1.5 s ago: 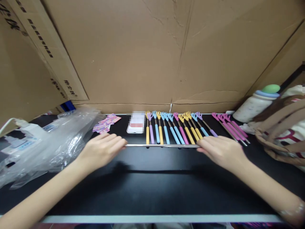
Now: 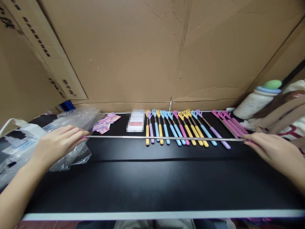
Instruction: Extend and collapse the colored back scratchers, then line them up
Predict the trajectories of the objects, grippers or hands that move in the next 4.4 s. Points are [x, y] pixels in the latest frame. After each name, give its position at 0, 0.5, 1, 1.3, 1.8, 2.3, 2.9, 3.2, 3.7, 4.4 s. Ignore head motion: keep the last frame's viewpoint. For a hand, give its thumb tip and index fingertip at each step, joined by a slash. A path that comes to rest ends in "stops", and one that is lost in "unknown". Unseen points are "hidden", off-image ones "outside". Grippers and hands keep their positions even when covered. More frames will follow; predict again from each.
pink telescopic back scratcher: [172, 138] [172, 136] [171, 139] [175, 151] [171, 152] [171, 154] [175, 138] [176, 136] [174, 139] [172, 141]
left hand: [86, 137]/[87, 135] [85, 135]/[86, 131] [105, 140]/[104, 142] [138, 150]/[132, 154] [154, 151]/[149, 154] [148, 153]/[142, 156] [100, 140]/[96, 144] [90, 137]/[89, 139] [90, 138]/[90, 136] [94, 140]/[94, 137]
right hand: [246, 144]/[243, 139] [246, 141]/[242, 136] [225, 140]/[223, 139] [186, 151]/[188, 152] [168, 151]/[171, 153] [173, 153]/[175, 155] [235, 138]/[232, 136] [246, 136]/[245, 136] [246, 142]/[244, 138] [236, 148]/[234, 143]

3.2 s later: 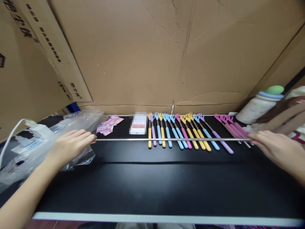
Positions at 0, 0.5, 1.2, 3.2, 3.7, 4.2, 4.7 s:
pink telescopic back scratcher: [178, 139] [176, 142] [174, 144] [175, 138] [174, 134] [170, 131] [171, 137]
left hand: [95, 139]/[93, 141] [94, 139]/[94, 138] [98, 141]/[98, 138] [79, 128]/[76, 128] [83, 126]/[80, 125] [80, 123]/[76, 121] [114, 130]/[110, 130]
right hand: [249, 141]/[247, 141] [249, 148]/[247, 143] [239, 153]/[237, 148] unknown

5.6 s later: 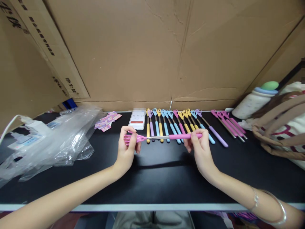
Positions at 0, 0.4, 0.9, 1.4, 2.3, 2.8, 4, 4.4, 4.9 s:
pink telescopic back scratcher: [163, 137] [163, 130] [159, 134] [160, 138] [163, 141] [169, 130] [174, 128] stops
left hand: [138, 132]/[134, 134] [138, 125]/[136, 127] [140, 132]/[139, 130] [143, 140]/[141, 139] [136, 141]/[130, 144] [101, 132]/[95, 132] [94, 130]/[97, 126] [96, 131]/[97, 127] [95, 132]/[96, 130]
right hand: [192, 131]/[195, 136] [189, 129]/[190, 128] [183, 136]/[181, 135] [180, 138]/[178, 136] [182, 142]/[187, 145] [225, 136]/[228, 133] [241, 131]/[237, 127] [240, 131]/[237, 127] [242, 130]/[242, 128]

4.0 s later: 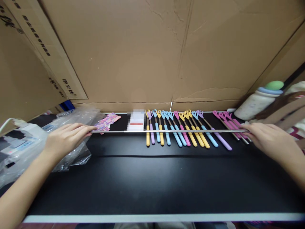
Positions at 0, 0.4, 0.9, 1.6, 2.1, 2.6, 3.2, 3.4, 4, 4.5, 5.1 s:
left hand: [91, 133]/[94, 129] [92, 134]/[94, 130] [91, 135]/[93, 133] [83, 125]/[87, 122] [85, 125]/[86, 122] [83, 125]/[86, 123] [82, 126]/[86, 124] [81, 126]/[85, 124] [75, 120]/[77, 120] [79, 123]/[82, 125] [76, 123]/[76, 122]
right hand: [245, 133]/[240, 129] [243, 133]/[241, 129] [245, 132]/[245, 130] [248, 132]/[248, 130] [243, 134]/[245, 131] [245, 134]/[245, 130] [244, 136]/[244, 133] [244, 136]/[243, 132] [253, 132]/[253, 128] [259, 132]/[259, 129] [256, 133]/[259, 133]

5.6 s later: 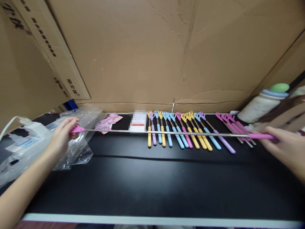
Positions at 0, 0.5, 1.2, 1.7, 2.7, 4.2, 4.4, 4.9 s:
pink telescopic back scratcher: [173, 133] [172, 133] [172, 133] [172, 133] [171, 134] [179, 142] [179, 141] [168, 145]
left hand: [80, 122]/[78, 122] [82, 121]/[78, 122] [81, 121]/[78, 122] [81, 121]/[79, 122] [79, 119]/[79, 123] [102, 128]/[109, 129] [106, 127]/[112, 129] [125, 135]/[129, 136]
right hand: [260, 137]/[261, 135] [259, 137]/[260, 135] [259, 138]/[260, 135] [259, 138]/[259, 135] [256, 137]/[259, 138] [236, 143]/[235, 142] [234, 142]/[233, 139] [198, 148]/[202, 146]

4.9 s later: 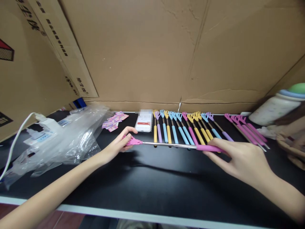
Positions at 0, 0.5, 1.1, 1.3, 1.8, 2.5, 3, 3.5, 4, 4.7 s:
pink telescopic back scratcher: [175, 146] [169, 147] [171, 145] [172, 146] [173, 146] [173, 147] [170, 148] [172, 155] stops
left hand: [133, 133]/[136, 135] [147, 138]/[145, 138] [151, 143]/[149, 140] [150, 150]/[151, 142] [141, 149]/[147, 142] [142, 150]/[147, 146] [141, 150]/[146, 141] [143, 155]/[147, 148] [144, 156]/[148, 149] [138, 150]/[145, 149]
right hand: [207, 150]/[211, 148] [187, 151]/[191, 152] [187, 149]/[191, 147] [188, 148]/[192, 147] [190, 149]/[193, 147] [190, 150]/[192, 148] [189, 153]/[187, 150] [188, 157]/[187, 156] [191, 158]/[187, 156] [191, 159]/[188, 158]

